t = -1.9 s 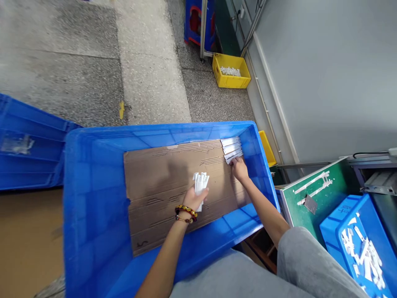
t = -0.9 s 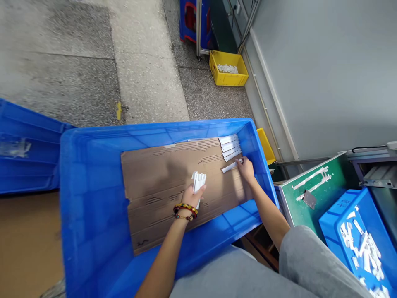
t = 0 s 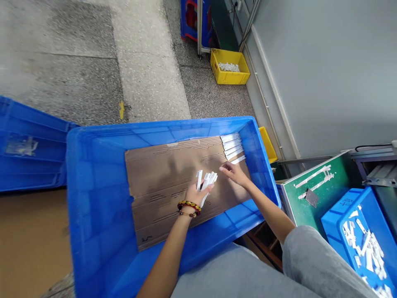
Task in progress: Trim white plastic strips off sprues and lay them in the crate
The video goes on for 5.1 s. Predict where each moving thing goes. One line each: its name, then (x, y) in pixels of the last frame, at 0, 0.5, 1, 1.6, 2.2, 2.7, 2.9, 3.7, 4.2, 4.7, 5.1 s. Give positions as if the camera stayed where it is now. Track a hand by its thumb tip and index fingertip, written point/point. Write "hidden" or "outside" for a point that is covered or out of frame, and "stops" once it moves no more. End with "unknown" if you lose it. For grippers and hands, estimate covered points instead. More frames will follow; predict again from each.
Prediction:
long white plastic strip: hidden (230, 172) (233, 170) (238, 164) stops
long white plastic strip: hidden hidden hidden hidden hidden hidden hidden hidden (213, 187) (236, 173) (236, 174)
right hand: (219, 169)/(221, 171) (235, 163)/(238, 171) (222, 175)/(230, 171) (228, 167)/(234, 167) (234, 151)/(230, 145) (236, 149)/(231, 145) (237, 154)/(230, 149) (244, 163)/(237, 161) (223, 174)/(219, 172) (245, 168)/(242, 164) (235, 178)/(234, 172)

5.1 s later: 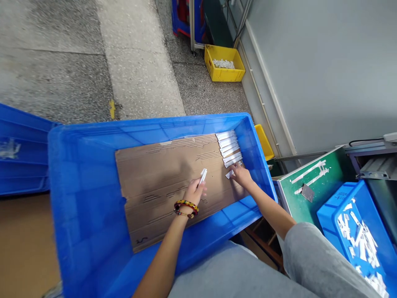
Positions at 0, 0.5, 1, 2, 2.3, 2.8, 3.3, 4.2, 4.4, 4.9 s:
long white plastic strip: hidden hidden (219, 188) (235, 170) (236, 170) (236, 170) hidden hidden hidden hidden
long plain white plastic strip: hidden hidden hidden (210, 188) (212, 189) (219, 192) (255, 189) (302, 198) stops
bunch of slotted white plastic strips: hidden hidden hidden hidden hidden hidden hidden (362, 232) (349, 228) (347, 236)
left hand: (205, 181)/(207, 181) (210, 184)/(212, 185) (212, 192)/(217, 191) (209, 191)/(207, 195) (209, 193)/(210, 192) (215, 194)/(222, 189) (252, 193)/(255, 183) (300, 204)/(307, 194) (299, 204)/(304, 194) (298, 207)/(301, 197)
right hand: (232, 176)/(230, 171) (226, 170)/(226, 171) (224, 185)/(221, 183) (239, 168)/(241, 169) (227, 179)/(229, 180) (226, 192)/(226, 190) (266, 200)/(270, 189) (360, 238)/(371, 235) (352, 237)/(358, 232) (347, 245)/(353, 242)

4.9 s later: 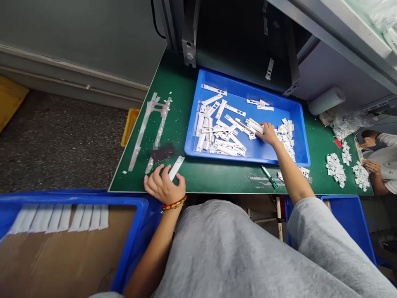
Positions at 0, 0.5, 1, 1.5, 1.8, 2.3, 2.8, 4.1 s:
bunch of slotted white plastic strips: (253, 127) (255, 126) (253, 126) (252, 126) (257, 129) (250, 129) (240, 124) (243, 115)
left hand: (177, 177)/(170, 167) (179, 176)/(173, 167) (178, 177)/(171, 166) (176, 176)/(170, 167) (178, 176)/(171, 163) (223, 138)/(219, 123) (214, 126)/(217, 124) (230, 113)/(230, 115)
right hand: (257, 134)/(259, 126) (257, 134)/(260, 125) (255, 133)/(258, 124) (255, 133)/(257, 124) (264, 138)/(264, 129) (250, 132)/(251, 124) (241, 125)/(238, 123) (238, 108)/(234, 114)

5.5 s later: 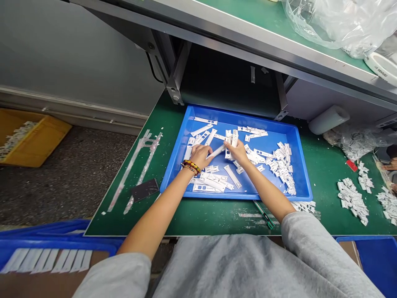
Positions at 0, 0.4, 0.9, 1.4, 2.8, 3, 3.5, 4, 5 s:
bunch of slotted white plastic strips: (231, 142) (218, 150) (218, 152) (220, 150) (318, 211) (325, 200) (263, 149) (249, 149) (253, 148)
white plastic strip: (215, 153) (208, 140) (205, 140) (205, 141) (215, 156) (217, 158) hidden hidden hidden
white plastic strip: hidden hidden hidden hidden hidden hidden (247, 165) (239, 158) (215, 158)
left hand: (213, 157)/(212, 155) (213, 148)/(211, 143) (208, 148)/(208, 143) (208, 149)/(209, 146) (221, 158)/(221, 158) (221, 162)/(219, 163) (230, 162)/(233, 162) (233, 161)/(235, 158) (225, 148)/(223, 151)
right hand: (223, 141)/(227, 143) (208, 157)/(213, 154) (210, 157)/(213, 155) (212, 153)/(216, 156) (313, 211)/(314, 212) (314, 194)/(311, 199) (256, 148)/(254, 150) (244, 154)/(247, 154) (244, 151)/(243, 148)

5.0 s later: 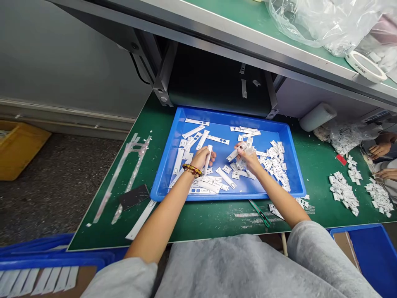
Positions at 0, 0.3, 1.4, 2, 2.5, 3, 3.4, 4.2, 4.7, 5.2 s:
bunch of slotted white plastic strips: (246, 147) (220, 159) (234, 151) (267, 138) (263, 135) (266, 134) (252, 148) (232, 166) (236, 168) (250, 173)
white plastic strip: (208, 159) (213, 157) (227, 155) hidden hidden hidden hidden hidden hidden hidden
white plastic strip: hidden hidden hidden (247, 157) (221, 141) (208, 149) (216, 146) hidden hidden hidden
left hand: (218, 149)/(215, 152) (226, 156)/(220, 156) (223, 150)/(228, 146) (236, 155)/(241, 153) (216, 143)/(215, 140) (208, 142)/(209, 137) (223, 145)/(223, 145) (220, 141)/(224, 141) (220, 152)/(228, 147) (222, 155)/(230, 154)
right hand: (237, 150)/(236, 147) (218, 175)/(215, 174) (225, 154)/(230, 155) (260, 140)/(264, 138) (255, 134)/(256, 133) (260, 135)/(260, 133) (252, 155)/(252, 152) (222, 167)/(224, 168) (228, 165)/(227, 164) (240, 171)/(241, 172)

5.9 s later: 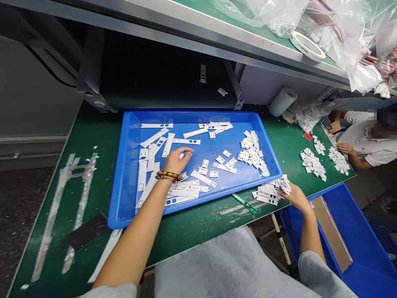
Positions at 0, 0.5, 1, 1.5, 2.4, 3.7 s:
bunch of slotted white plastic strips: (283, 185) (287, 176) (224, 161) (209, 178) (203, 164) (237, 170)
left hand: (190, 153)/(194, 152) (195, 156)/(198, 156) (196, 168)/(198, 163) (192, 161)/(194, 162) (191, 175)/(188, 171) (202, 168)/(206, 167)
right hand: (278, 192)/(279, 191) (279, 178)/(279, 180) (227, 162)/(222, 159) (216, 175)/(204, 177) (202, 168)/(199, 162) (239, 173)/(236, 171)

